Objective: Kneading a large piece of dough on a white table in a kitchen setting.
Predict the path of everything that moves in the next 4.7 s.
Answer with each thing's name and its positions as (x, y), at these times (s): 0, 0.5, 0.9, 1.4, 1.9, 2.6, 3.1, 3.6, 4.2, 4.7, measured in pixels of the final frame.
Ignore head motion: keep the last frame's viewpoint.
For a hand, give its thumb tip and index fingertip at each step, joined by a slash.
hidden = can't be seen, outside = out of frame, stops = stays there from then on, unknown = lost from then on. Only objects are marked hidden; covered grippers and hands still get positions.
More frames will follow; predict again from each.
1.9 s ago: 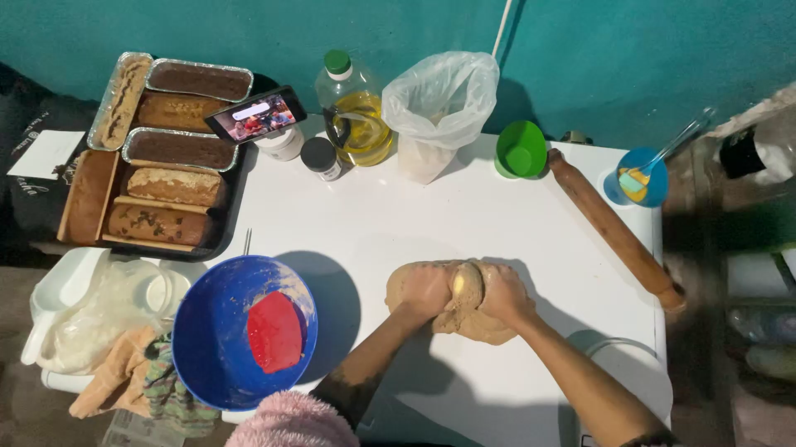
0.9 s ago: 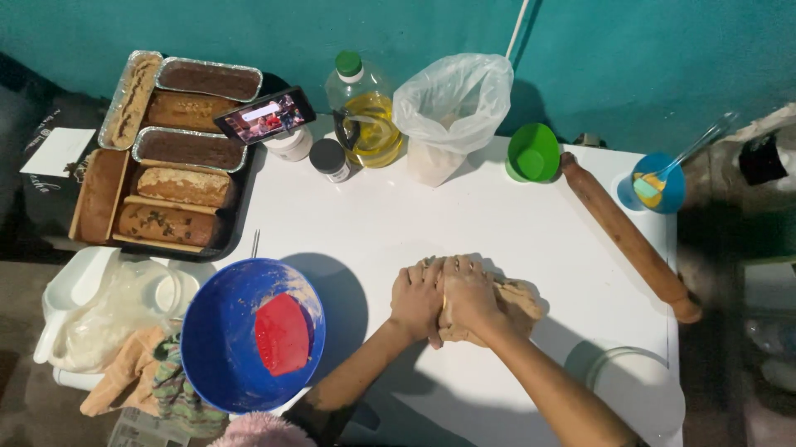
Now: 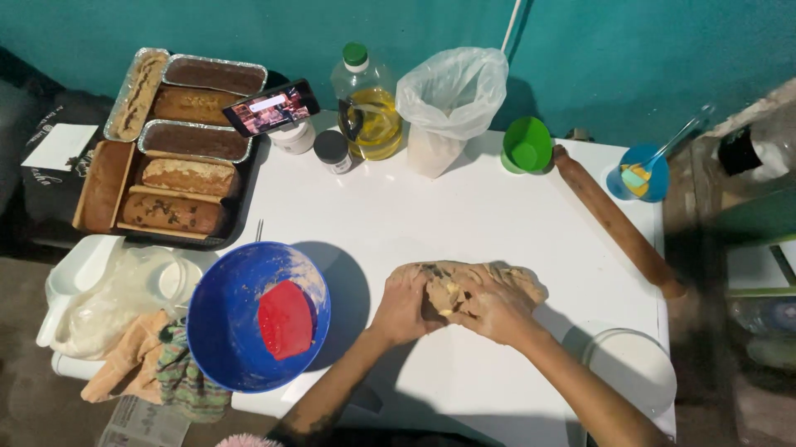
large piece of brown dough: (466, 292) (472, 280) (470, 268) (470, 284) (469, 271) (469, 281) (453, 269) (456, 263) (457, 287) (462, 289)
left hand: (446, 323)/(430, 274) (483, 315)/(466, 234) (467, 280)/(467, 226) (468, 301)/(466, 262) (494, 313)/(507, 241) (488, 284)/(479, 273) (434, 311)/(436, 256) (441, 272)/(430, 246) (438, 319)/(415, 271) (451, 322)/(440, 272)
right hand: (454, 321)/(456, 278) (482, 295)/(484, 245) (475, 283)/(485, 242) (482, 314)/(497, 264) (496, 295)/(507, 241) (493, 284)/(508, 277) (431, 310)/(451, 234) (441, 260)/(455, 233) (443, 300)/(455, 263) (455, 324)/(462, 292)

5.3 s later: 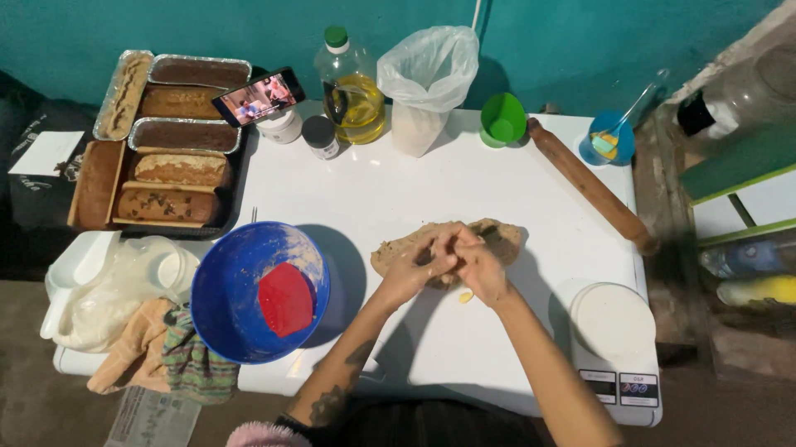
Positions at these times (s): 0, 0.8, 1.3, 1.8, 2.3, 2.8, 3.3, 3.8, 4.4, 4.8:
left hand: (450, 259)/(442, 234) (427, 227)/(442, 227) (399, 218)/(458, 233) (398, 215)/(452, 211) (380, 212)/(438, 198) (370, 218)/(427, 190) (370, 218)/(433, 191) (356, 219)/(417, 186) (360, 227)/(392, 208) (349, 231)/(377, 221)
right hand: (461, 245)/(447, 245) (449, 235)/(451, 213) (435, 247)/(427, 237) (465, 212)/(462, 206) (438, 250)/(435, 244) (481, 216)/(462, 218) (454, 255)/(452, 247) (433, 267)/(433, 262) (438, 314)/(433, 306) (459, 304)/(457, 297)

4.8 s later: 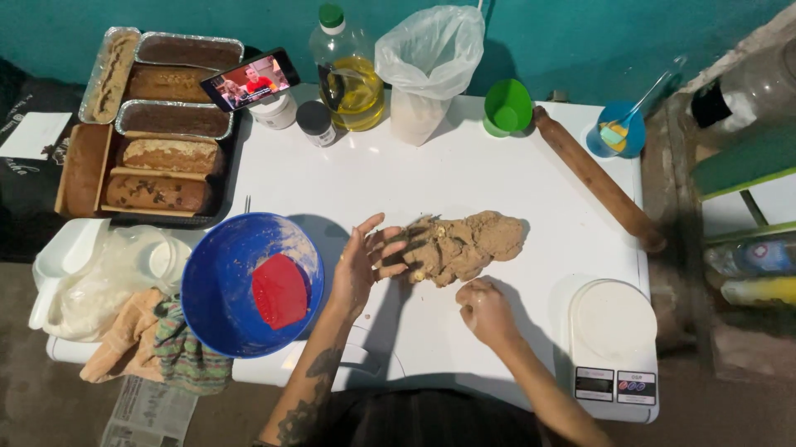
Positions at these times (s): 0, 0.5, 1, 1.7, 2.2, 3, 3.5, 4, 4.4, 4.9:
large piece of brown dough: (458, 246) (468, 252) (469, 255) (464, 247) (469, 243) (471, 227) (467, 221) (469, 236) (482, 231) (460, 232)
left hand: (353, 228)/(382, 217) (385, 241)/(389, 223) (407, 257)/(400, 232) (409, 252)/(400, 230) (404, 248)/(400, 228) (385, 245)/(372, 223) (399, 240)/(386, 218) (392, 251)/(378, 225) (421, 244)/(407, 212) (370, 235)/(377, 232)
right hand: (464, 303)/(462, 296) (479, 272)/(483, 250) (482, 251)/(482, 229) (482, 209)/(485, 210) (457, 269)/(480, 235) (438, 282)/(472, 206) (468, 229)/(454, 201) (467, 251)/(463, 227) (469, 277)/(472, 257) (519, 205)/(526, 217)

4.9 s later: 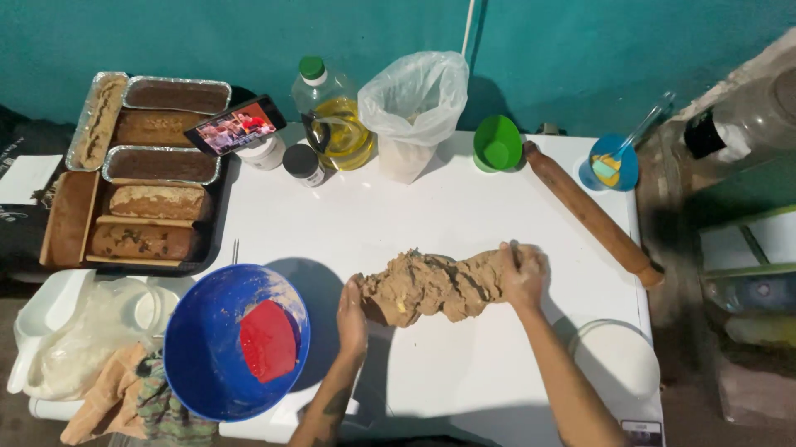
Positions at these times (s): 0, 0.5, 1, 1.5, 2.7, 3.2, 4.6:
large piece of brown dough: (438, 287) (428, 292) (417, 307) (452, 305) (448, 293) (456, 307) (446, 299)
left hand: (350, 282)/(359, 276) (360, 279)/(375, 270) (365, 289)/(374, 284) (461, 292)/(439, 254) (358, 314)/(385, 296) (405, 270)/(410, 263) (399, 249)/(409, 240)
right hand: (503, 245)/(512, 257) (379, 314)/(387, 308) (384, 258)/(399, 262) (454, 288)/(458, 259) (422, 348)/(428, 320) (511, 296)/(517, 291) (425, 309)/(423, 278)

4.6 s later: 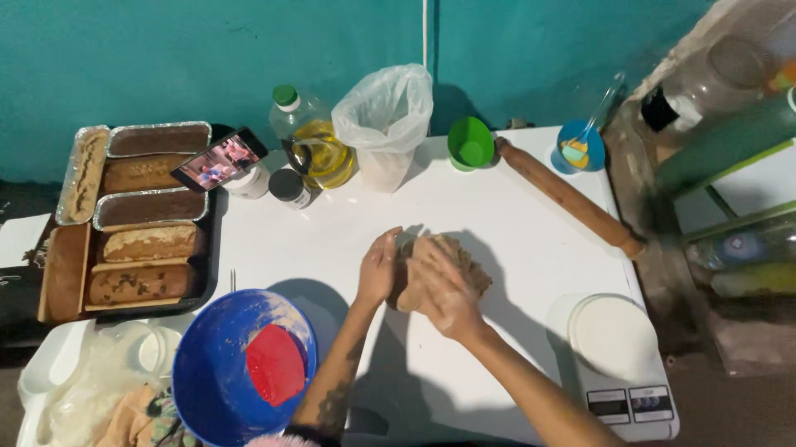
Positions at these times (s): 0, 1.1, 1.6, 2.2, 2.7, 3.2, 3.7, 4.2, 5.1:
large piece of brown dough: (438, 276) (424, 267) (422, 286) (420, 315) (410, 287) (437, 290) (430, 257) (443, 260) (405, 241)
left hand: (389, 237)/(397, 229) (360, 229)/(391, 250) (375, 249)/(388, 250) (368, 283)/(396, 266) (336, 286)/(358, 262) (349, 310)/(367, 288) (372, 303)/(364, 278) (442, 225)/(429, 217) (340, 285)/(342, 264)
right hand: (419, 284)/(413, 256) (387, 259)/(386, 239) (391, 338)/(389, 307) (420, 321)/(424, 318) (385, 257)/(393, 255) (404, 321)/(406, 312) (423, 255)/(427, 256) (507, 285)/(502, 279) (373, 262)/(380, 227)

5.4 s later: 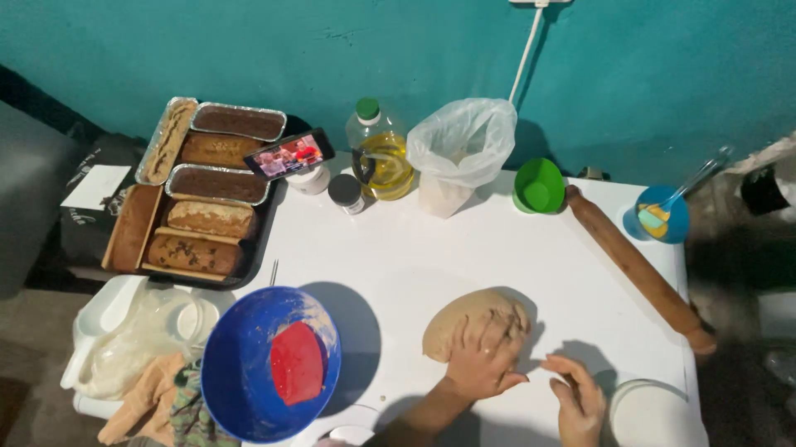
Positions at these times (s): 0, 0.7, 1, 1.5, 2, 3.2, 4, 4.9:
large piece of brown dough: (475, 327) (456, 330) (442, 326) (462, 323) (472, 272) (481, 365) (439, 289) (461, 278)
left hand: (523, 368)/(513, 317) (471, 419)/(476, 390) (400, 406)/(414, 395) (492, 336)/(486, 296) (478, 283)/(479, 267) (528, 373)/(521, 345) (387, 304)/(386, 285) (490, 276)/(486, 257)
right hand: (551, 379)/(549, 359) (452, 350)/(461, 309) (385, 325)/(397, 299) (509, 373)/(501, 366) (511, 320)/(518, 300) unknown

